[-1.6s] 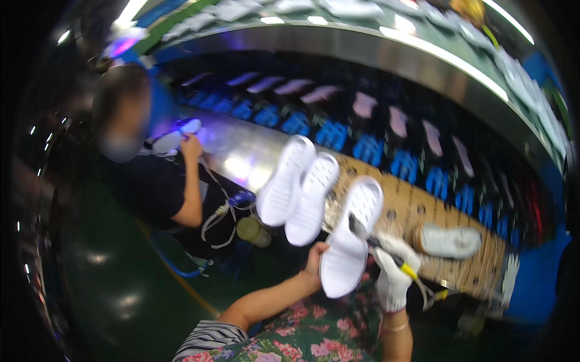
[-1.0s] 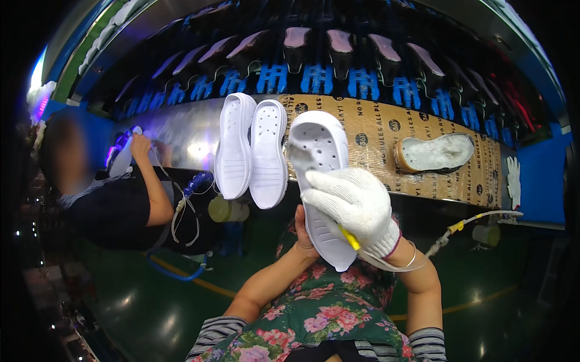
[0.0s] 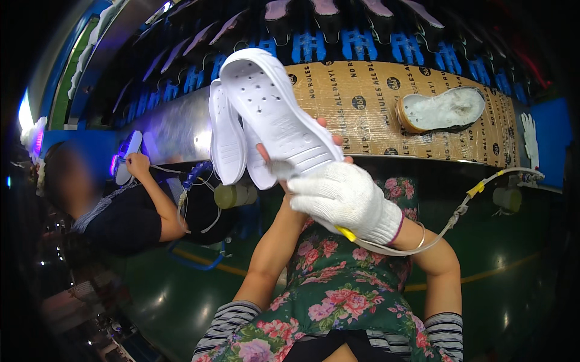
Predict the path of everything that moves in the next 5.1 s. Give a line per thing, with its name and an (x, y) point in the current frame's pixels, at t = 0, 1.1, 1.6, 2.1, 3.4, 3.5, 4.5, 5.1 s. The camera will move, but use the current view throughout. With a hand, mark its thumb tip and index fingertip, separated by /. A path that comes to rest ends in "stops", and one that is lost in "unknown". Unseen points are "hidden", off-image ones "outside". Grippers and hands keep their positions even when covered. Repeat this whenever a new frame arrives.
glue brush with yellow handle and hose: (328, 215) (352, 216) (345, 225) (376, 154) (414, 170) (413, 170) (412, 163) (370, 168)
white shoe sole: (281, 127) (332, 103) (357, 107) (329, 125) hidden hidden hidden hidden
white shoe sole: hidden hidden hidden hidden hidden hidden outside (329, 198)
left hand: (252, 148)/(304, 112) (242, 122)/(340, 113) (268, 111)/(350, 101) (284, 125)/(339, 116) unknown
right hand: (312, 206)/(300, 197) (331, 223)/(319, 215) (329, 221)/(316, 216) (359, 153)/(357, 146) (408, 169)/(410, 159) (406, 169)/(409, 159) (403, 159)/(402, 145) (365, 183)/(369, 169)

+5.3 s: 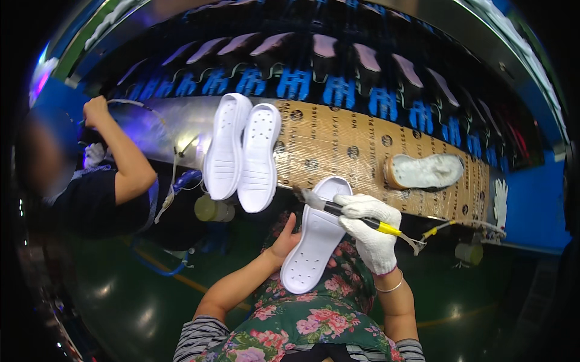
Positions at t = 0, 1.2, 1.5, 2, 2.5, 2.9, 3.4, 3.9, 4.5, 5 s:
glue brush with yellow handle and hose: (349, 213) (338, 201) (336, 210) (315, 247) (323, 233) (320, 243) (318, 243) (362, 202) (349, 201) (336, 213)
white shoe sole: (315, 235) (302, 201) (298, 195) (283, 173) (272, 153) (307, 150) (341, 182) (293, 141) (309, 186) (311, 194)
left hand: (287, 210)/(337, 226) (266, 188)/(309, 174) (255, 179)/(307, 165) (239, 169)/(311, 169) (229, 150)/(306, 147) (252, 134)/(332, 151) (332, 160)/(335, 171) (271, 131)/(292, 116) (263, 189)/(319, 182) (275, 200)/(317, 187)
right hand: (340, 224)/(342, 213) (326, 210)/(323, 199) (328, 219)/(325, 207) (302, 244)/(295, 238) (307, 234)/(305, 226) (306, 240)/(301, 234) (308, 247)/(301, 241) (361, 204)/(363, 193) (340, 210)/(341, 195) (325, 218)/(320, 202)

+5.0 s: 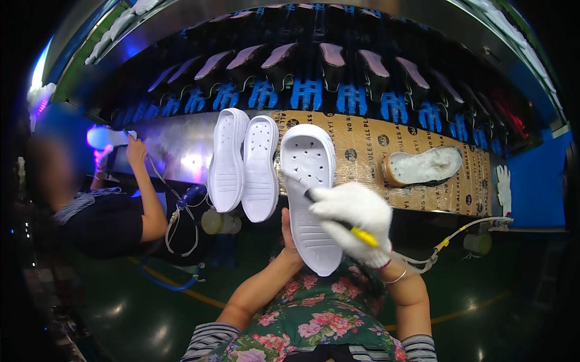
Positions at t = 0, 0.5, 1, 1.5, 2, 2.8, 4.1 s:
glue brush with yellow handle and hose: (333, 214) (324, 210) (316, 232) (311, 236) (326, 236) (323, 244) (380, 180)
white shoe sole: (311, 199) (299, 183) (283, 160) (288, 148) (310, 144) (354, 168) (332, 179)
left hand: (276, 208)/(317, 192) (260, 196)/(303, 175) (254, 180)/(310, 159) (248, 165)/(307, 146) (246, 151)/(326, 156) (280, 149)/(344, 159) (292, 175)/(341, 177)
right hand: (323, 221)/(316, 205) (315, 213)/(309, 203) (309, 240)/(303, 232) (303, 240)/(295, 234) (308, 242)/(304, 235) (314, 251)/(305, 245) (370, 177)/(370, 170)

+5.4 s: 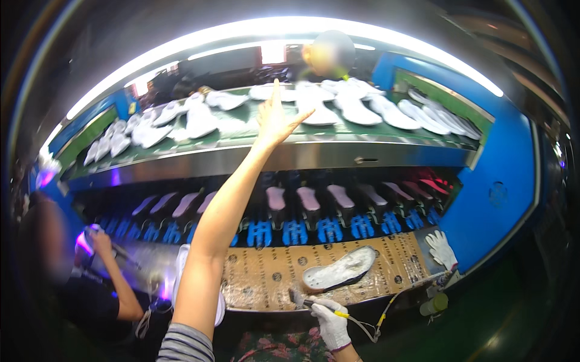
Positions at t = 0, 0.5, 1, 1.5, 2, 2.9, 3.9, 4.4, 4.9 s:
glue brush with yellow handle and hose: (320, 306) (308, 287) (264, 310) (253, 306) (253, 308) (247, 340) (250, 352) (251, 340) (275, 307)
white shoe sole: (199, 118) (170, 171) (259, 342) (247, 320) (243, 320) (223, 297) (232, 285) (262, 294) (226, 303)
left hand: (309, 115)/(272, 80) (132, 197)/(127, 195) (248, 312)/(258, 313) (216, 314)/(257, 305) (217, 313)/(259, 304) (196, 298)/(243, 300) (195, 275)/(249, 285) (239, 280)/(259, 291) (195, 296)/(222, 284)
right hand: (315, 307)/(315, 300) (305, 288)/(305, 281) (262, 319)/(260, 311) (252, 313)/(243, 302) (246, 315)/(239, 306) (244, 347)/(235, 340) (245, 358)/(236, 353) (248, 343)/(240, 337) (271, 309)/(271, 300)

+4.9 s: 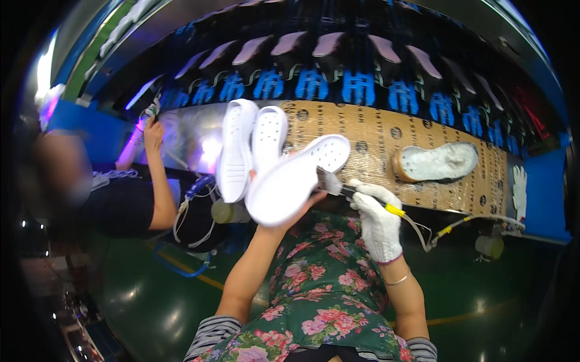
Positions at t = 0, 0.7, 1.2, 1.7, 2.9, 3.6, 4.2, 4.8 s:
glue brush with yellow handle and hose: (362, 197) (353, 188) (330, 214) (336, 205) (328, 244) (325, 246) (378, 177) (380, 172)
white shoe sole: (295, 181) (334, 196) (319, 194) (296, 173) (315, 141) (350, 149) (332, 172) (333, 166)
left hand: (254, 172)/(293, 153) (294, 201)/(344, 184) (293, 201)/(327, 191) (264, 184)/(315, 161) (250, 153)/(333, 151) (279, 147)/(349, 148) (292, 163)/(344, 160) (292, 158)/(345, 164)
right hand: (357, 198)/(359, 186) (348, 192)/(339, 175) (321, 210)/(312, 201) (324, 214)/(321, 200) (313, 252)/(306, 245) (318, 250)/(309, 243) (364, 180)/(364, 172) (361, 183)/(360, 176)

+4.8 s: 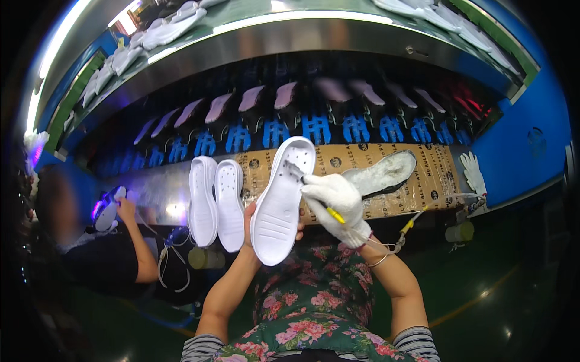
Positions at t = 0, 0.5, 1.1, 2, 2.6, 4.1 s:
glue brush with yellow handle and hose: (317, 195) (385, 222) (353, 230) (337, 212) (295, 228) (277, 249)
white shoe sole: (282, 201) (281, 131) outside outside outside hidden
white shoe sole: (169, 32) (169, 32) (169, 32) (149, 65) (299, 261) (259, 228)
left hand: (246, 201)/(291, 197) (189, 149)/(297, 102) (371, 10)/outside (139, 102)/(124, 96) (288, 224)/(303, 224) (230, 223)/(268, 206)
right hand: (304, 208)/(300, 202) (377, 224)/(378, 217) (340, 231)/(339, 222) (334, 211)/(332, 202) (294, 236)/(292, 228) (273, 253)/(262, 245)

